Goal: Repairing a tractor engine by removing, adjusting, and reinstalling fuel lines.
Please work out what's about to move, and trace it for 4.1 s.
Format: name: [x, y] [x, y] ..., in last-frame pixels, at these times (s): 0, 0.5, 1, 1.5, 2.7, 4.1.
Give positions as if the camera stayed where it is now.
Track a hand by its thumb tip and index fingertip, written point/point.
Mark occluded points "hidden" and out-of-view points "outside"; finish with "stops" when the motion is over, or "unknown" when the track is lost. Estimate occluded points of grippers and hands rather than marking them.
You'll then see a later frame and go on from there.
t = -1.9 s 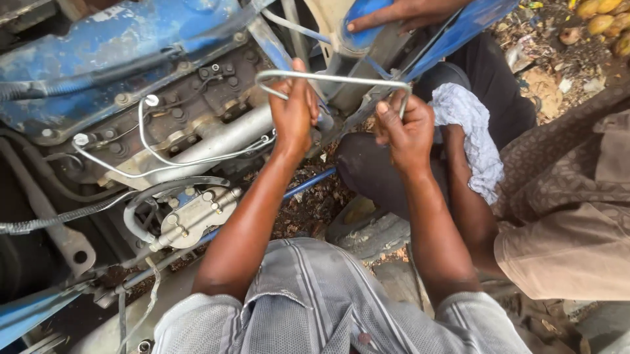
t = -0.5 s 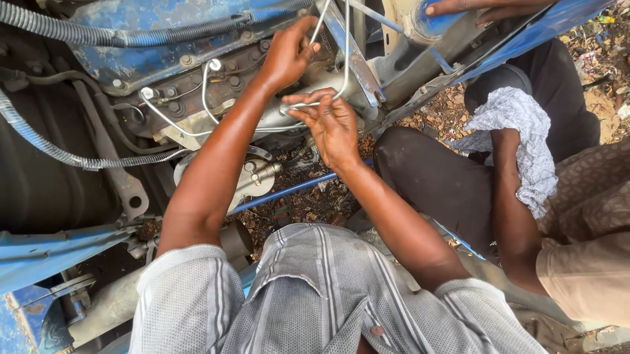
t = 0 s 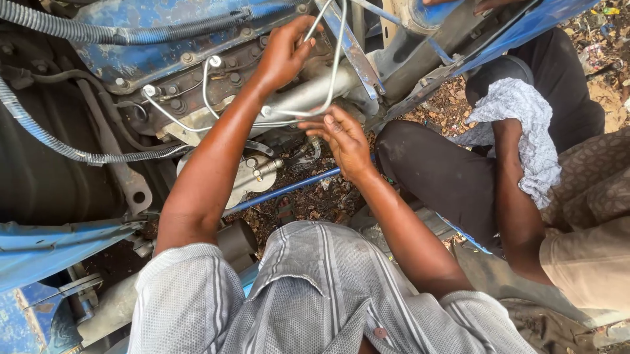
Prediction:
bent silver metal fuel line: [338, 51] [320, 45] [284, 37] [292, 51] [321, 23] [282, 78]
left hand: [314, 44]/[318, 27] [288, 46]/[293, 51] [263, 52]/[269, 49] [258, 56]/[271, 61] [279, 1]/[287, 26] [265, 62]/[274, 60]
right hand: [325, 118]/[310, 114] [371, 80]/[358, 91] [336, 23]/[332, 23] [339, 55]/[337, 55] [350, 55]/[347, 62] [333, 115]/[337, 98]

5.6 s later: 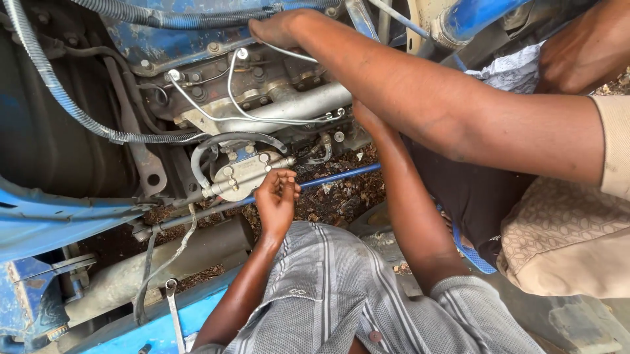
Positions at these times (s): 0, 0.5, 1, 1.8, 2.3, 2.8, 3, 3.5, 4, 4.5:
bent silver metal fuel line: [293, 54] [288, 34] [282, 15] [349, 51] [337, 16] [327, 13] [327, 14] [339, 13] [335, 10] [329, 14]
left hand: [289, 179]/[293, 175] [307, 164]/[310, 168] [300, 158]/[306, 163] [295, 144]/[300, 149] [292, 142]/[298, 146] [292, 143]/[297, 147] [291, 140]/[296, 143] [286, 119]/[290, 115] [307, 56]/[305, 43] [284, 9]/[286, 6]

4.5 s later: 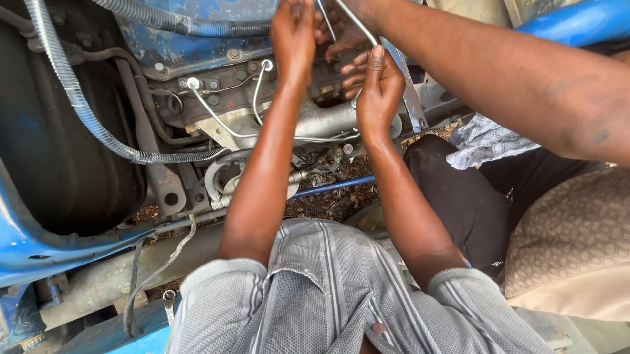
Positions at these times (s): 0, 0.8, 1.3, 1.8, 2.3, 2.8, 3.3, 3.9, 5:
bent silver metal fuel line: [354, 20] [343, 75] [363, 70] [368, 67] [360, 68] [351, 77] [347, 66] stops
left hand: [307, 7]/[309, 5] [318, 61]/[303, 92] [334, 90]/[321, 104] [332, 51]/[326, 32] [331, 53]/[325, 39] [327, 58]/[320, 44] [327, 55]/[332, 39] [330, 56]/[334, 40] [335, 61]/[330, 36]
right hand: [381, 51]/[358, 64] [392, 54]/[395, 49] [385, 11]/[371, 4] outside outside outside/[352, 6] outside/[345, 11] unknown

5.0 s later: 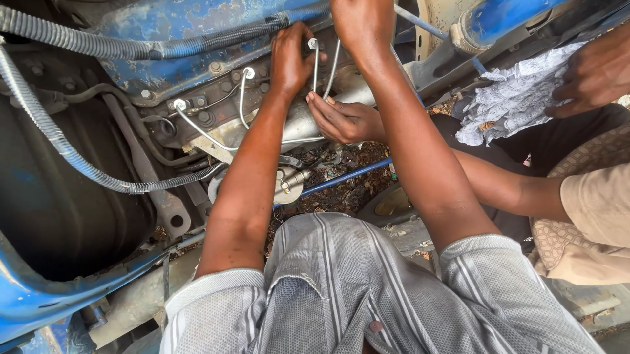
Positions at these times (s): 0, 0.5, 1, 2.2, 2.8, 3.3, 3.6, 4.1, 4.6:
bent silver metal fuel line: [335, 61] [333, 45] [336, 45] [345, 18] [354, 38] [338, 28] [335, 27] [337, 30] [340, 35]
left hand: [323, 57]/[313, 33] [317, 56]/[320, 35] [314, 52]/[323, 40] [335, 39]/[338, 39] [343, 52]/[343, 51] [327, 47]/[329, 47] [324, 41]/[327, 41] stops
right hand: outside outside [364, 12]/[372, 6] [312, 51]/[323, 45] [323, 62]/[331, 61] [311, 55]/[314, 53] [308, 63]/[313, 50] [312, 54]/[317, 54] [307, 61]/[311, 47]

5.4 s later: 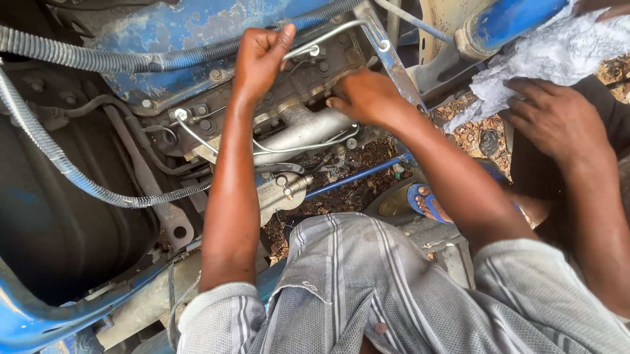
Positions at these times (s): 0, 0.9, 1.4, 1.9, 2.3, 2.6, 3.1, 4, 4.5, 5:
bent silver metal fuel line: [320, 39] [350, 63] [346, 82] [345, 63] [343, 64] [343, 65] [344, 63] [331, 58] [313, 44] [303, 40]
left hand: [290, 28]/[281, 65] [339, 58]/[345, 63] [323, 23]/[312, 13] [327, 23]/[321, 39] [327, 27]/[323, 39] [322, 32]/[319, 35] [325, 30]/[324, 39] [328, 31]/[323, 25] [287, 54]/[294, 51] [284, 45]/[302, 53]

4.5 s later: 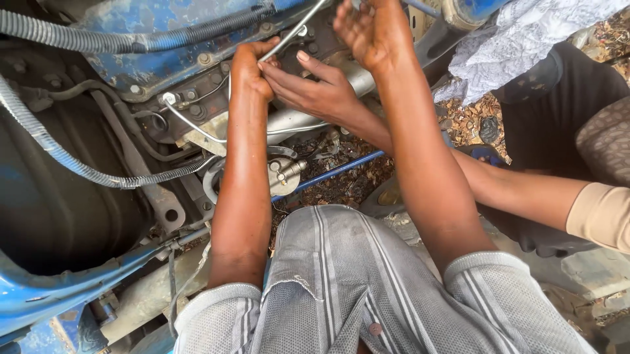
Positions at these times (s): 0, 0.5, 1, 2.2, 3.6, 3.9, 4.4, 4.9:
bent silver metal fuel line: [295, 30] [283, 29] [300, 37] [288, 68] [287, 41] [283, 39] [286, 35] [294, 23]
left hand: [268, 42]/[275, 39] [263, 33]/[283, 42] [268, 49]/[278, 50] [277, 48]/[283, 36] [344, 32]/[321, 54] [368, 55]/[333, 65] [367, 59]/[331, 68] [378, 51]/[348, 63]
right hand: outside [306, 12]/[322, 8] [313, 19]/[342, 26] [345, 57]/[364, 68] [360, 52]/[361, 50] [361, 48]/[364, 49] [372, 42]/[369, 54] [373, 38]/[371, 56]

